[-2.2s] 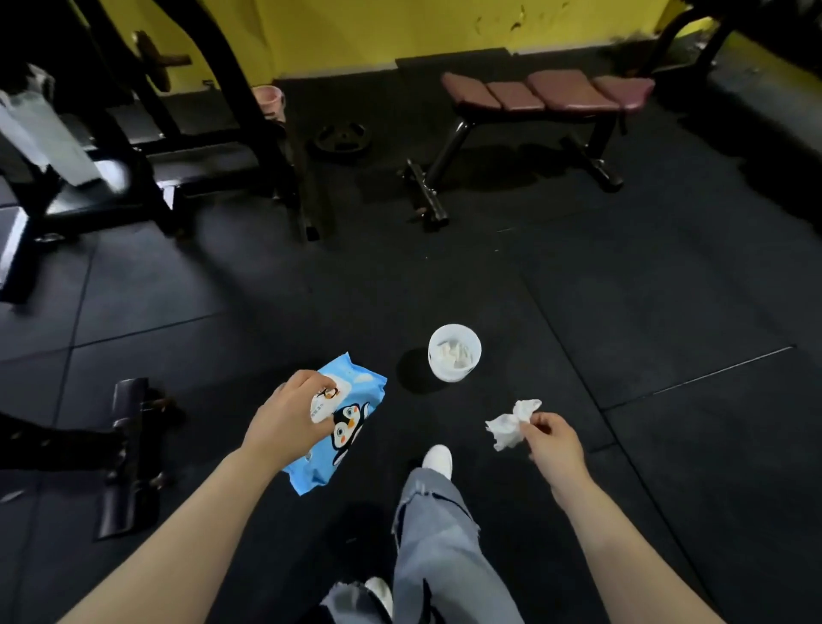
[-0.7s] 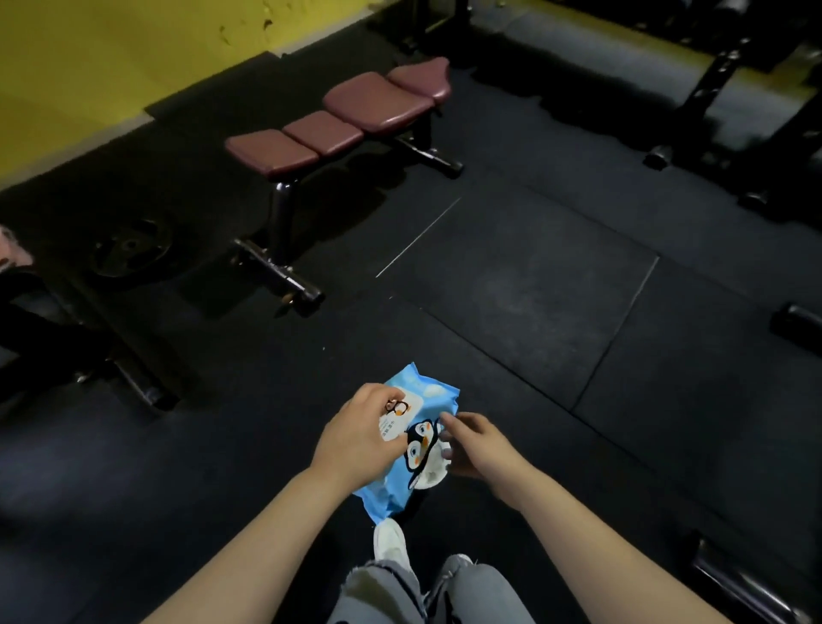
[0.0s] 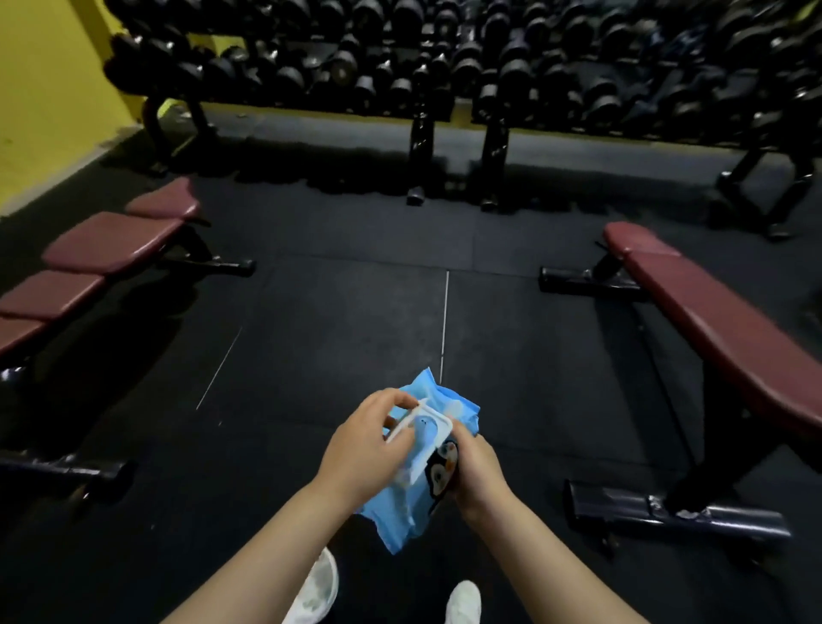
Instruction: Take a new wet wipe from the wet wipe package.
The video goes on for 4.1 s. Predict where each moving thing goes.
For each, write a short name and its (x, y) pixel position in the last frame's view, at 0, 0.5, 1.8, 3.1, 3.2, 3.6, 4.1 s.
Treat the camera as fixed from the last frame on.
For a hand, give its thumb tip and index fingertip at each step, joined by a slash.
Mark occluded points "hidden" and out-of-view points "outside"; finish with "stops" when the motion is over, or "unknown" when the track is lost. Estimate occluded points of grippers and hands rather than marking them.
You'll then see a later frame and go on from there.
blue penguin wet wipe package: (419, 458) (558, 404) (538, 391) (563, 376) (562, 377) (549, 375) (543, 365)
left hand: (417, 423)/(422, 409) (528, 357)/(544, 347) (523, 354)/(540, 347) (579, 383)/(548, 356) (569, 382)/(546, 361) (545, 375)/(531, 367) (537, 360)/(524, 355)
right hand: (434, 419)/(423, 425) (588, 363)/(569, 378) (558, 394)/(562, 398) (579, 373)/(584, 367) (579, 373)/(586, 369) (576, 384)/(593, 355) (589, 386)/(575, 387)

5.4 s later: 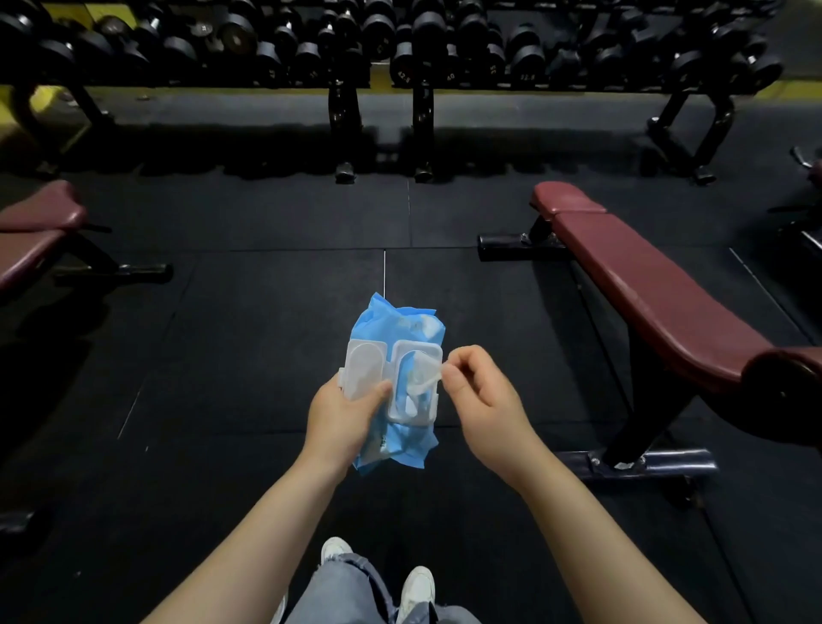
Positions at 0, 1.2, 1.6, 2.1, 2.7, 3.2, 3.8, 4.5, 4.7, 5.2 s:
blue penguin wet wipe package: (396, 382) (387, 395) (370, 386) (394, 408) (400, 407) (397, 410) (404, 399) (409, 406) (398, 402) (411, 411)
white wet wipe sheet: (423, 376) (442, 462) (530, 508) (450, 483) (445, 476) (477, 453) (468, 458) (457, 456) (463, 463) (460, 467)
left hand: (389, 378)/(378, 370) (374, 389)/(364, 383) (357, 379)/(346, 374) (371, 379)/(359, 370) (377, 380)/(370, 389) (371, 377)/(370, 383) (380, 373)/(376, 381) (382, 374)/(379, 377) (370, 368)/(369, 369) (384, 361)/(388, 373)
right hand: (445, 365)/(442, 379) (405, 406)/(422, 412) (445, 437)/(451, 451) (408, 409)/(415, 398) (420, 390)/(429, 382) (424, 408)/(414, 385) (426, 383)/(453, 373) (435, 390)/(435, 381) (422, 422)/(430, 385) (435, 379)/(438, 390)

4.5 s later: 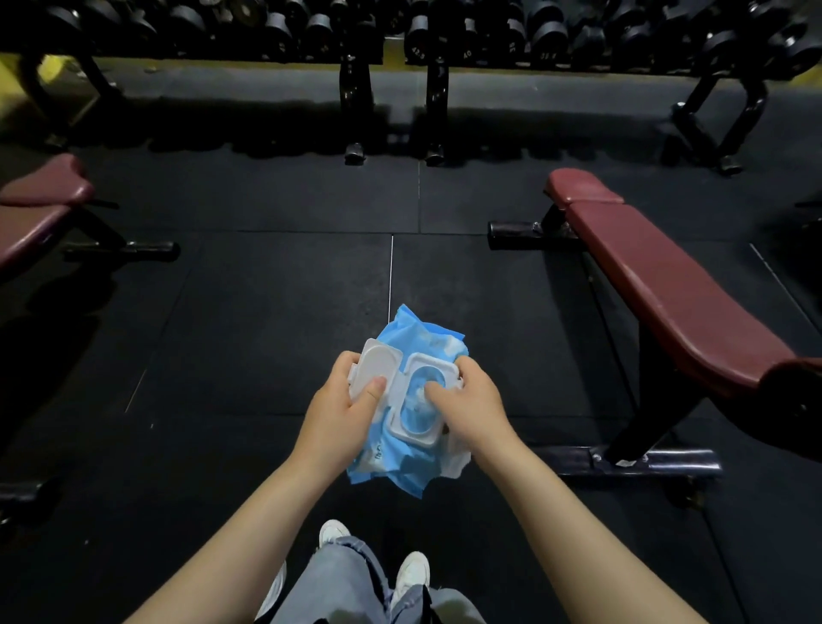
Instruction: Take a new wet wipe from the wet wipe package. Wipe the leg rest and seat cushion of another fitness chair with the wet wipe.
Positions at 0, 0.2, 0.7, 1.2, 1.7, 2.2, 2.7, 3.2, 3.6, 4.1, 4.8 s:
blue penguin wet wipe package: (408, 400) (397, 397) (410, 407) (401, 407) (393, 394) (397, 399) (390, 389) (394, 419) stops
white wet wipe sheet: (455, 458) (460, 467) (457, 470) (451, 480) (455, 473) (458, 489) (448, 467) (455, 416) (478, 404) (556, 400) (695, 415)
left hand: (380, 371)/(377, 373) (368, 364)/(367, 365) (382, 358)/(387, 370) (411, 406)/(366, 368) (378, 383)/(360, 362) (372, 364)/(376, 359) (384, 380)/(360, 353) (408, 405)/(405, 381) (472, 383)/(471, 393) (547, 343)/(550, 360) (678, 389)/(700, 385)
right hand: (434, 388)/(435, 379) (420, 422)/(429, 383) (435, 377)/(438, 389) (417, 391)/(425, 389) (421, 398)/(431, 380) (410, 389)/(416, 385) (401, 375)/(415, 369) (457, 394)/(440, 370) (499, 391)/(492, 358) (596, 402)/(580, 411) (696, 450)/(716, 435)

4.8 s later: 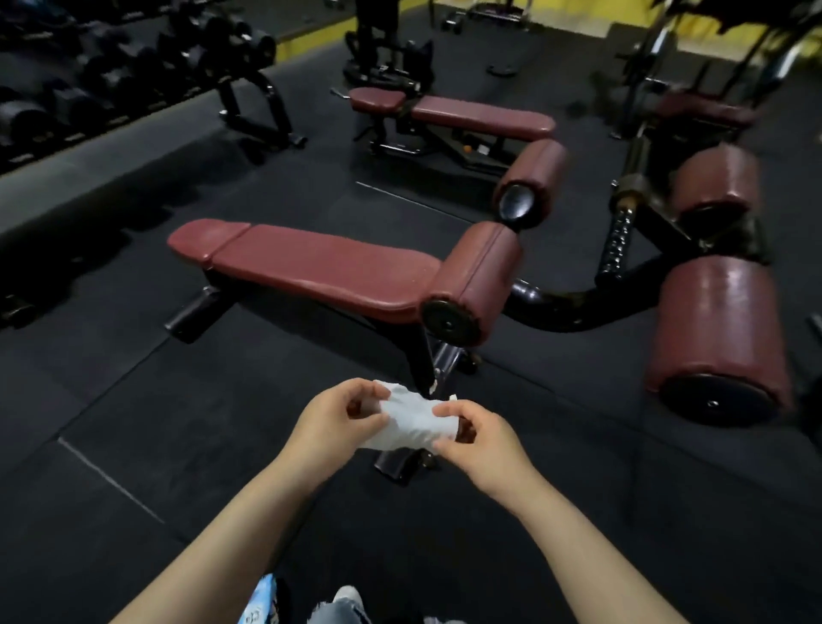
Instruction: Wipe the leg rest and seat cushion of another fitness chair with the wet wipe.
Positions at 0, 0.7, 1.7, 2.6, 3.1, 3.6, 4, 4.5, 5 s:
white wet wipe sheet: (410, 418) (466, 453) (625, 467) (763, 286) (762, 284) (774, 389) (760, 279) (760, 273) (751, 298)
left hand: (385, 414)/(392, 398) (451, 409)/(459, 417) (620, 442)/(649, 432) (722, 318)/(740, 295) (742, 297)/(780, 285) (764, 311)/(800, 312) (741, 310)/(755, 303) (665, 316)/(707, 298) (660, 322)/(709, 294)
right hand: (432, 440)/(431, 414) (496, 468)/(478, 458) (626, 461)/(634, 442) (789, 316)/(768, 279) (783, 302)/(767, 270) (785, 415)/(793, 367) (788, 298)/(773, 266) (800, 285)/(760, 282) (791, 315)/(753, 289)

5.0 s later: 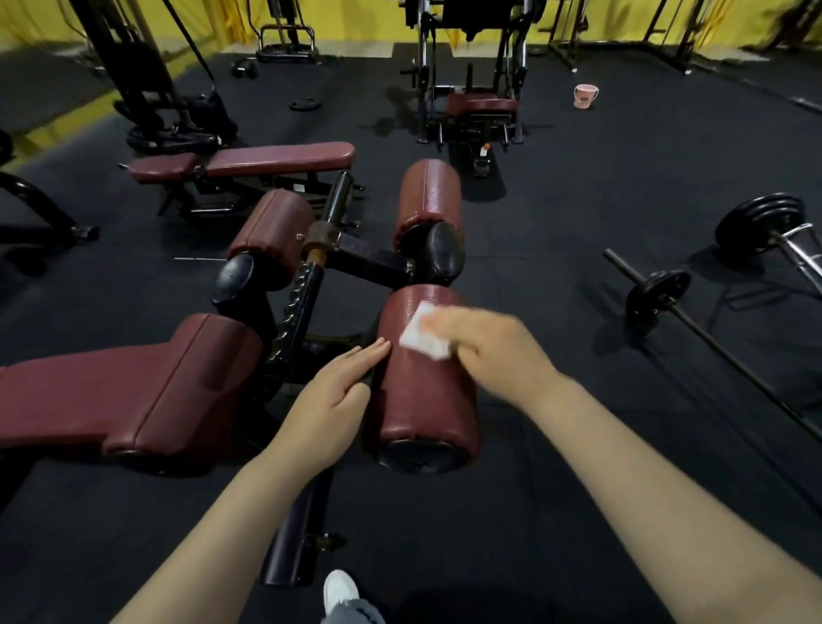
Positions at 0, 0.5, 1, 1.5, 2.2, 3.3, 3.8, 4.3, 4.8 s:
white wet wipe sheet: (426, 331) (423, 367) (422, 411) (446, 430) (436, 369) (441, 350) (433, 439) (433, 347) (426, 476)
left hand: (355, 387)/(389, 340) (347, 381)/(375, 347) (350, 396)/(381, 360) (350, 394)/(384, 346) (372, 396)/(396, 343) (358, 393)/(383, 352) (373, 385)/(392, 339) (360, 400)/(378, 355) (358, 399)/(377, 362)
right hand: (462, 336)/(426, 320) (467, 366)/(418, 356) (465, 396)/(415, 393) (493, 429)/(442, 414) (471, 364)/(432, 351) (476, 346)/(435, 336) (474, 416)/(424, 414) (471, 351)/(433, 337) (460, 445)/(414, 450)

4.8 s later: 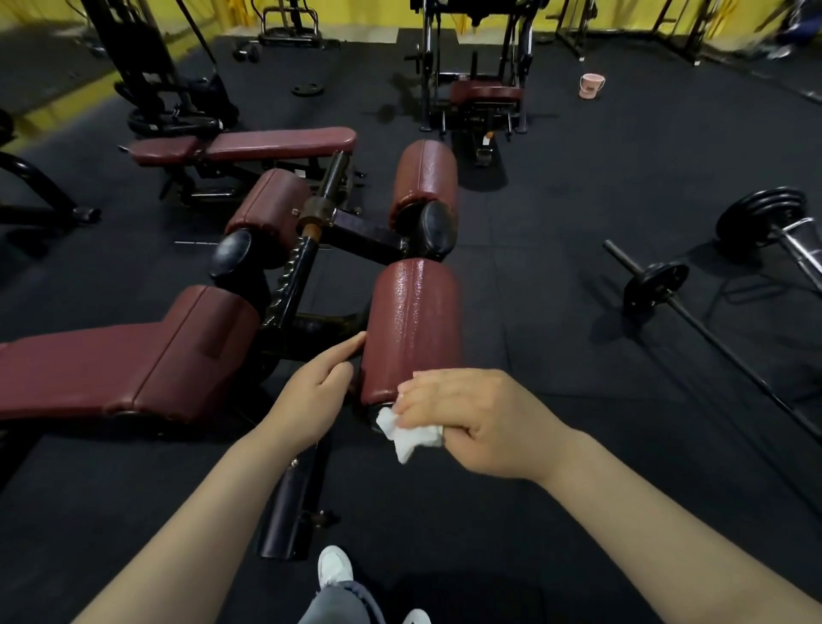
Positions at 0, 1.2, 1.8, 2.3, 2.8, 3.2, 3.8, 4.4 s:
white wet wipe sheet: (410, 434) (457, 131) (431, 183) (436, 159) (435, 137) (428, 154) (433, 143) (418, 151)
left hand: (348, 364)/(368, 332) (410, 188)/(426, 167) (412, 181)/(420, 159) (430, 176)/(442, 167) (400, 178)/(414, 168) (383, 190)/(400, 176) (379, 202)/(394, 186) (383, 195)/(398, 181)
right hand: (443, 406)/(399, 408) (471, 129)/(457, 132) (450, 193)/(431, 181) (451, 172)/(438, 161) (454, 141)/(433, 137) (449, 156)/(429, 156) (454, 148)/(433, 140) (440, 156)/(420, 151)

